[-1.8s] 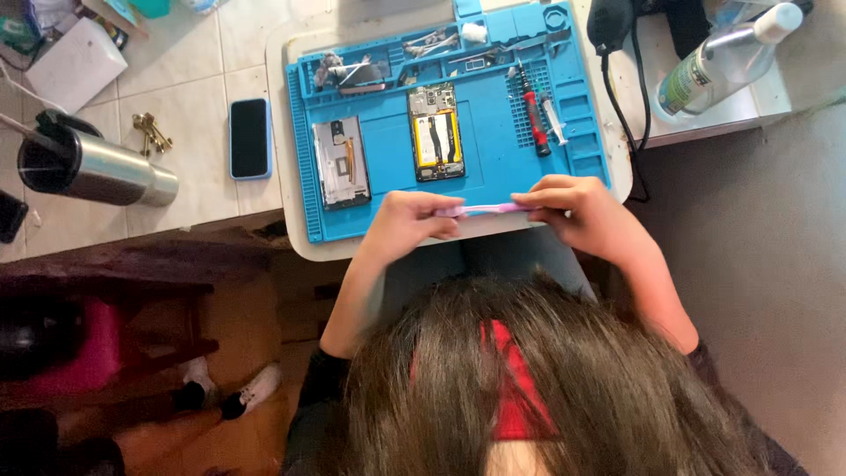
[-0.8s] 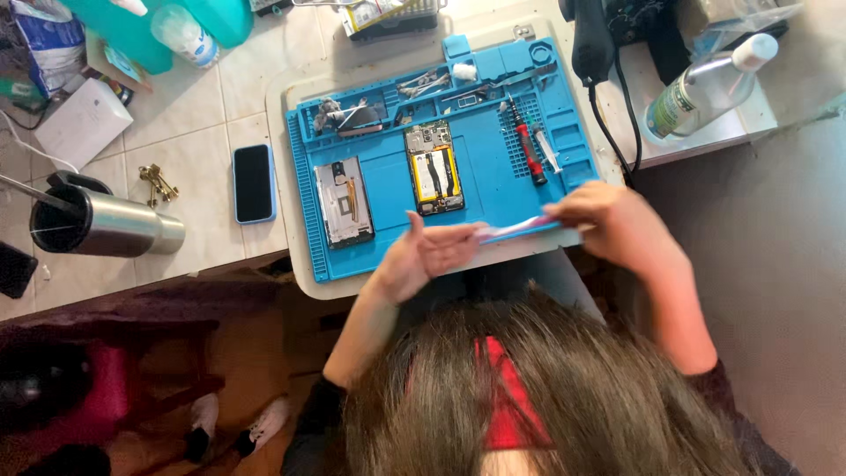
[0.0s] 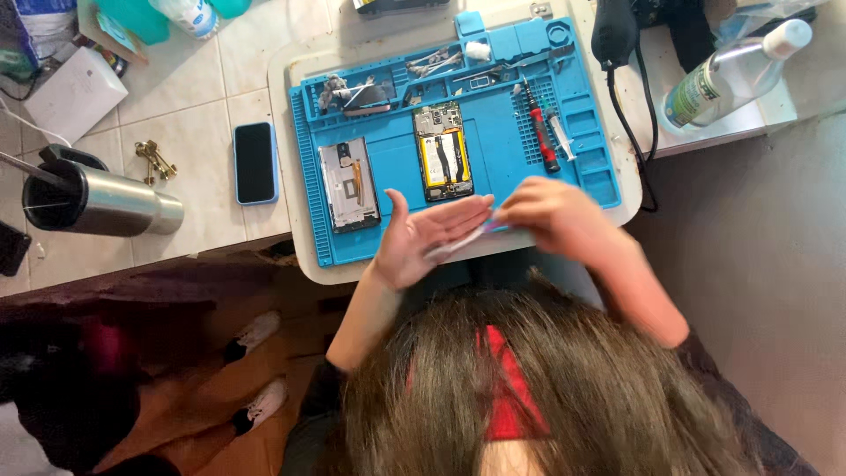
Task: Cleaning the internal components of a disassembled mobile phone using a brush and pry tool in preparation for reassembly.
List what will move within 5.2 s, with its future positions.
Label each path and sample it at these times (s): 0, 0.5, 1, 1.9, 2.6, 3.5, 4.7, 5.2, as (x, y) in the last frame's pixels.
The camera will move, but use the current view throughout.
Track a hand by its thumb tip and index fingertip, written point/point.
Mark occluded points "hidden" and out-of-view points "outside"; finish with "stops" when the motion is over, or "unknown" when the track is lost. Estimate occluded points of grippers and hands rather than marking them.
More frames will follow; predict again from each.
pink and white toothbrush: (471, 237) (495, 142) (509, 155) (484, 127) (520, 159) (483, 190) (520, 110) (516, 125)
left hand: (388, 189)/(480, 197) (429, 205)/(419, 172) (441, 203)/(433, 176) (441, 204)/(434, 179) (441, 205)/(432, 175) (413, 208)/(398, 168) (386, 183)/(340, 152) (363, 194)/(316, 153)
right hand: (528, 215)/(504, 228) (505, 175)/(494, 144) (530, 183)/(510, 164) (498, 157)/(484, 133) (542, 192)/(523, 164) (527, 197)/(495, 197) (532, 154)/(523, 119) (511, 178)/(524, 143)

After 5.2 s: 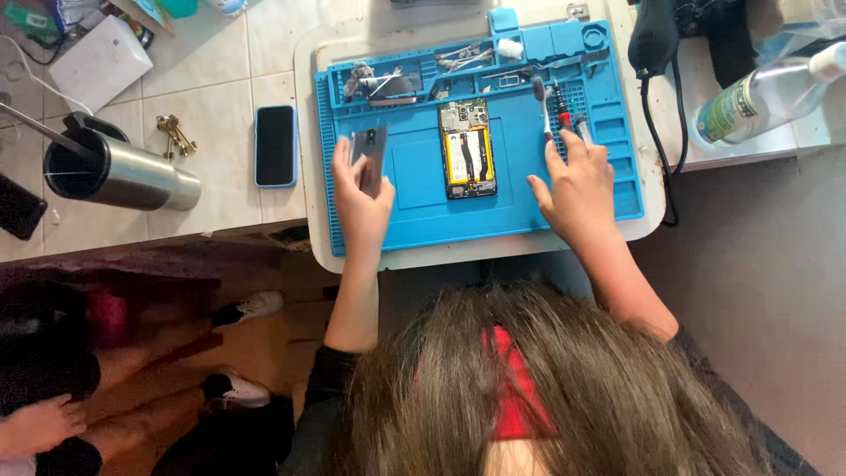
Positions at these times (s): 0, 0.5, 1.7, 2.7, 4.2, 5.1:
silver phone back cover: (369, 159) (433, 156) (471, 144) (426, 175) (468, 143) (465, 147)
left hand: (384, 185)/(341, 139) (410, 169)/(384, 143) (451, 189)/(426, 148) (436, 201)/(432, 144) (469, 191)/(440, 154) (466, 201)/(447, 167)
right hand: (534, 179)/(551, 145) (458, 218)/(472, 157) (503, 200)/(517, 184) (468, 228)/(469, 210) (493, 189)/(495, 168) (494, 195)/(493, 179)

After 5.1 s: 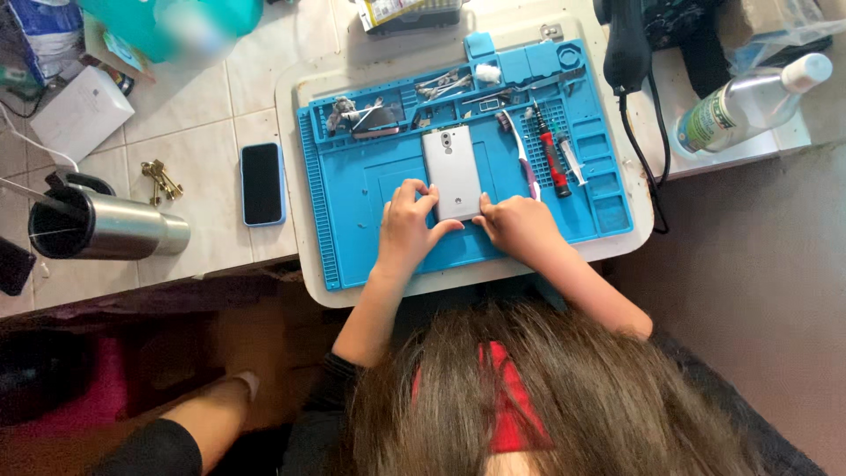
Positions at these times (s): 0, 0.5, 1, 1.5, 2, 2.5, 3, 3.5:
small phone cover strip: (375, 132) (375, 132) (375, 132) (375, 132) (375, 132) (375, 132) (386, 133) (416, 129)
left hand: (457, 227)/(436, 194) (450, 233)/(432, 151) (445, 237)/(432, 145) (446, 237)/(434, 147) (411, 224)/(402, 158) (290, 201)/(263, 170) (385, 142)/(386, 124) (418, 127)/(406, 126)
right hand: (485, 218)/(483, 202) (487, 226)/(467, 130) (483, 217)/(469, 124) (480, 216)/(468, 135) (477, 211)/(471, 120) (496, 171)/(503, 115) (493, 182)/(491, 127) (471, 165)/(468, 126)

